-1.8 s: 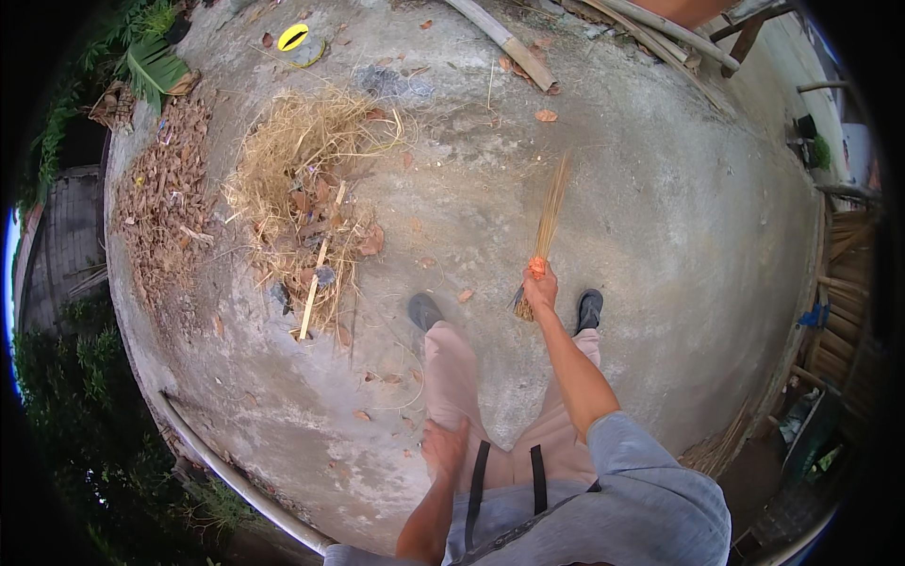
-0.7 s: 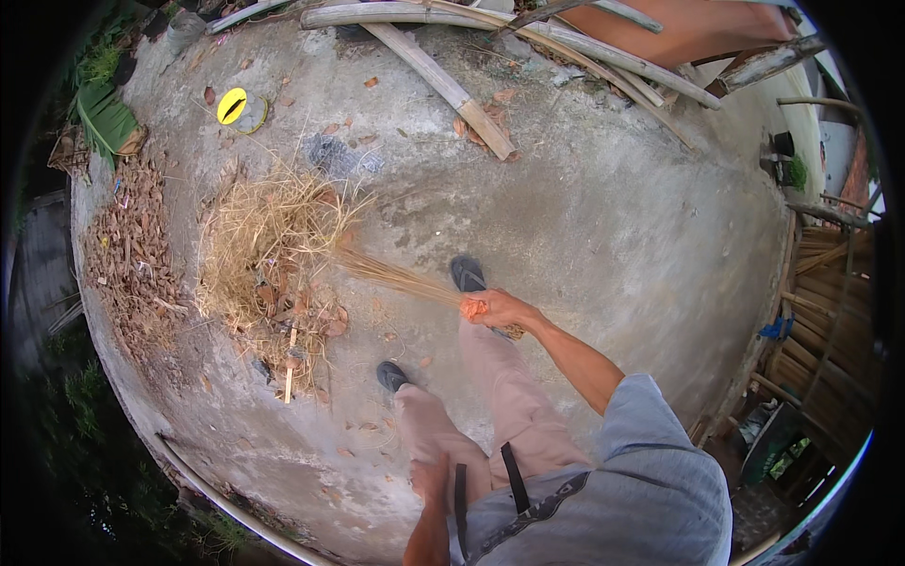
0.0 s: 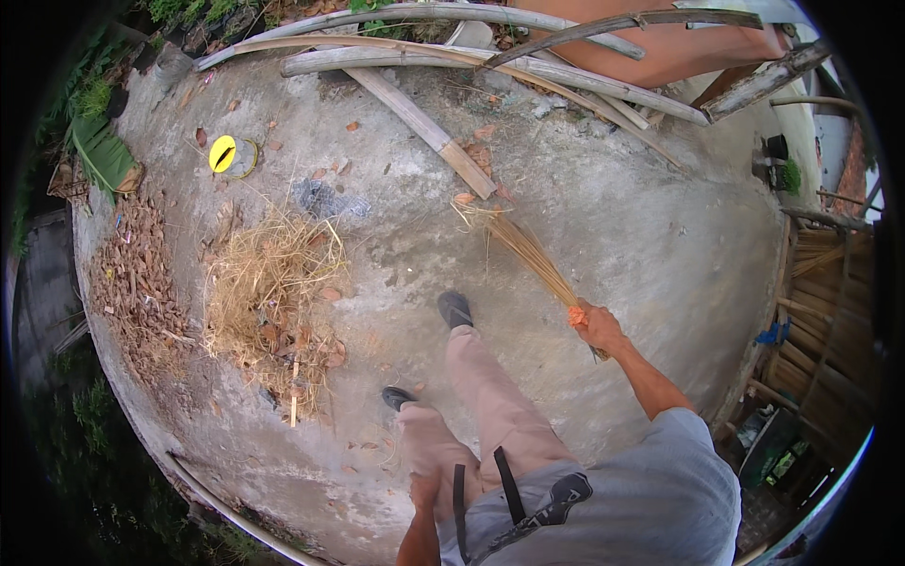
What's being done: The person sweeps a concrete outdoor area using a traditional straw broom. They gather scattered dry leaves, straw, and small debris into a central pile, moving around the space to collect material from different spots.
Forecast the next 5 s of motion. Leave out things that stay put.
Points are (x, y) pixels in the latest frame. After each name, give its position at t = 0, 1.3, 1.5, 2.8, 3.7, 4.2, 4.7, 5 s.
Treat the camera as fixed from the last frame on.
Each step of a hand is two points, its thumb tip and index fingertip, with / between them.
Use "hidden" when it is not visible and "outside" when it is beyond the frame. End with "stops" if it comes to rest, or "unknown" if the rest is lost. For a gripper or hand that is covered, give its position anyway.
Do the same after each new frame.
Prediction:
straw broom with orange binding: (547, 275) (578, 337) (588, 327) (587, 284) (540, 214) (474, 221) (492, 204) (422, 221)
left hand: (441, 467)/(413, 475) (349, 385)/(354, 384) (332, 328)/(335, 328) (305, 287)/(309, 288) (405, 315)/(375, 312) (458, 368)/(413, 355) (454, 404)/(415, 405) (458, 413)/(420, 418)
right hand: (578, 323)/(580, 301) (568, 379)/(573, 373) (567, 375)/(572, 367) (563, 328)/(573, 321) (546, 268)/(561, 244) (490, 255)/(486, 243) (496, 240)/(500, 223) (458, 266)/(458, 237)

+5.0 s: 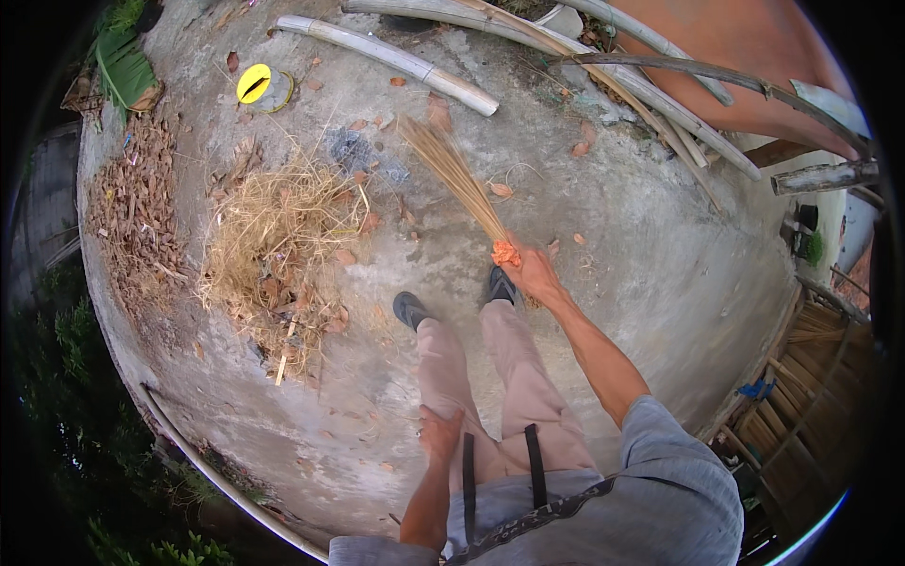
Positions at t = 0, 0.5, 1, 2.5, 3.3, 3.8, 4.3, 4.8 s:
straw broom with orange binding: (477, 207) (444, 232) (395, 282) (364, 293) (409, 258) (355, 360) (252, 264) (221, 287)
pile of straw and dry leaves: (286, 255) (286, 255) (283, 245) (271, 262) (240, 307) (240, 307) (242, 303) (184, 275)
crumpled dark plastic bag: (353, 151) (353, 151) (350, 157) (325, 210) stops
left hand: (462, 413)/(420, 409) (458, 414)/(419, 411) (448, 419)/(408, 410) (451, 423)/(420, 423) (387, 434)/(395, 432) (469, 347)/(479, 367) (488, 319)/(503, 351) (484, 320)/(497, 350)
right hand: (505, 266)/(511, 233) (468, 290)/(475, 257) (422, 331)/(423, 302) (382, 315)/(386, 316) (461, 307)/(468, 287) (378, 345)/(371, 325) (257, 241)/(241, 228) (239, 280)/(235, 266)

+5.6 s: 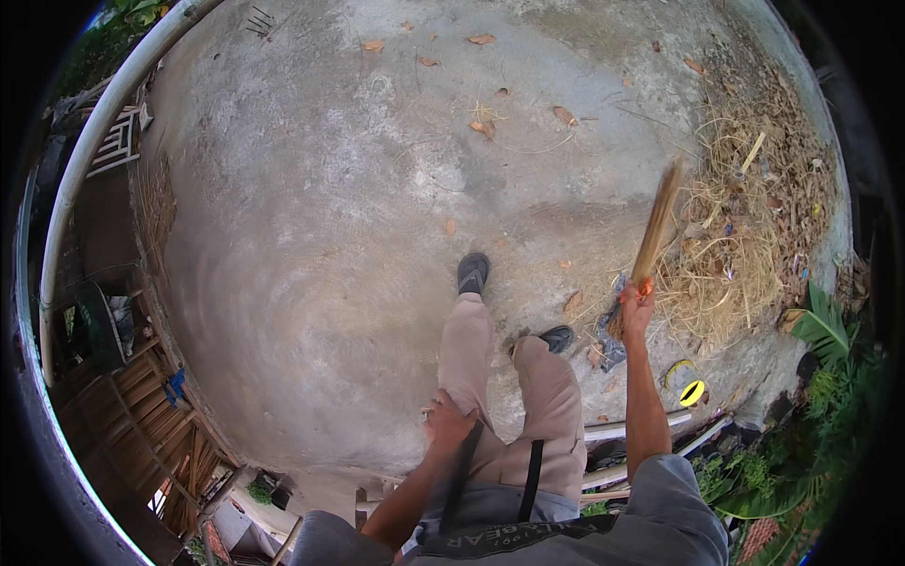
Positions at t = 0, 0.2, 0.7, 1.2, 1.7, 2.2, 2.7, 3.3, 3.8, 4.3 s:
straw broom with orange binding: (652, 248) (434, 219) (638, 173) (593, 194) (393, 115) (642, 100) (445, 48) (555, 79) (602, 162) (567, 56)
left hand: (477, 412)/(440, 394) (459, 397)/(426, 379) (446, 385)/(413, 366) (445, 376)/(413, 361) (426, 299)/(394, 301) (401, 191)/(373, 174) (383, 134)/(379, 115) (400, 127)/(390, 110) (430, 100)/(416, 111) (616, 78)/(611, 69)
right hand: (628, 283)/(633, 282) (465, 260)/(471, 246) (616, 206)/(616, 213) (567, 221)/(572, 222) (419, 136)/(422, 132) (603, 109)/(603, 113) (444, 77)/(448, 76) (569, 115)/(577, 116) (603, 207)/(609, 204) (575, 114)/(577, 112)

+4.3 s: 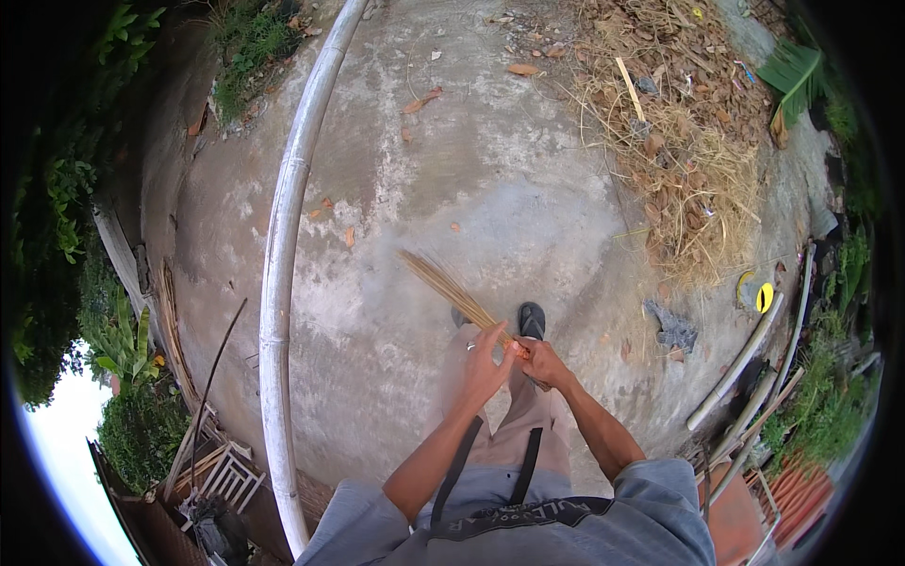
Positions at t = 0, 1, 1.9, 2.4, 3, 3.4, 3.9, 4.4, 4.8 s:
straw broom with orange binding: (470, 308) (566, 102) (664, 228) (503, 469) (605, 385) (667, 280) (683, 166) (695, 102) (688, 230)
pile of straw and dry leaves: (686, 184) (686, 184) (686, 184) (686, 184) (686, 184) (686, 190) (697, 129) (688, 69) (693, 87)
crumpled dark plastic bag: (672, 327) (672, 327) (672, 327) (672, 327) (672, 327) (715, 292) (681, 184) (699, 115) (719, 160)
left hand: (511, 344)/(502, 326) (456, 289)/(445, 275) (408, 313)/(409, 315) (438, 182)/(435, 186) (560, 223)/(545, 184) (577, 189)/(565, 156) (582, 174)/(561, 148) stops
right hand: (514, 354)/(513, 341) (547, 133)/(550, 132) (660, 281)/(666, 273) (471, 455)/(462, 455) (587, 379)/(586, 381) (648, 282)/(649, 282) (672, 170)/(670, 170) (686, 110)/(684, 111) (662, 216)/(667, 227)

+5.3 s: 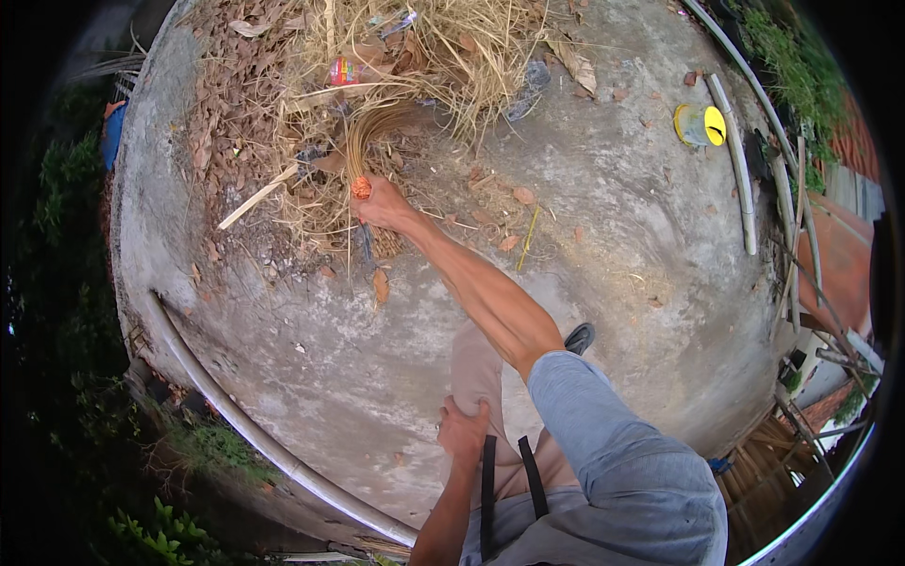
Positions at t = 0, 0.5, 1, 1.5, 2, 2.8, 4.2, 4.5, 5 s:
straw broom with orange binding: (355, 163) (413, 175) (504, 298) (453, 241) (404, 194) (672, 375) (646, 16) (723, 156) (685, 99)
pile of straw and dry leaves: (403, 78) (318, 59) (303, 23) stops
crumpled dark plastic bag: (527, 89) (429, 88) (388, 95) stops
left hand: (485, 402)/(452, 400) (494, 400)/(461, 398) (501, 401)/(472, 399) (502, 398)/(472, 397) (500, 400)/(471, 398) (394, 432)/(390, 429) (300, 360)/(306, 356) (238, 220)/(244, 211) (351, 311)/(350, 303)
right hand: (354, 199)/(357, 190) (422, 236)/(435, 197) (494, 333)/(497, 320) (470, 295)/(473, 261) (420, 231)/(422, 224) (663, 399)/(664, 396) (665, 67)/(661, 59) (707, 194)/(708, 186) (701, 155)/(698, 145)

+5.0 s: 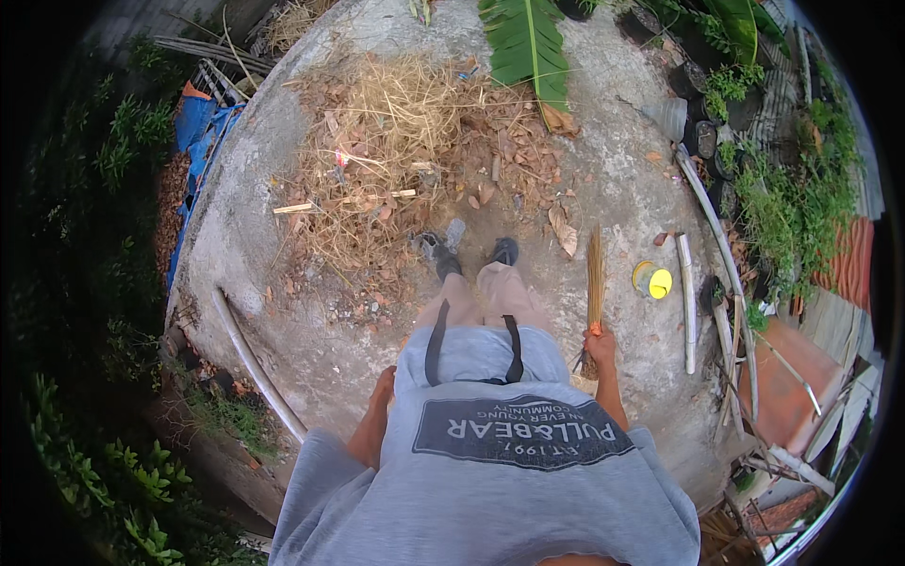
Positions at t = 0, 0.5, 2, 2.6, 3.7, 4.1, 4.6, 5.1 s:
straw broom with orange binding: (594, 300) (606, 283) (514, 199) (523, 130) (371, 166) (345, 146) (366, 191) (352, 149)
pile of straw and dry leaves: (379, 156) (379, 156) (379, 156) (379, 156) (341, 133) (333, 102) (339, 112) (330, 106)
left hand: (401, 368)/(400, 363) (391, 315)/(386, 304) (373, 351)/(375, 347) (420, 329)/(428, 330) (507, 288)/(502, 314) (501, 286)/(494, 312) stops
right hand: (587, 334)/(591, 327) (594, 306)/(597, 303) (521, 241)/(529, 227) (547, 150)/(552, 143) (393, 159)/(386, 150) (363, 148)/(361, 139) (381, 191)/(382, 184) (376, 149)/(376, 144)

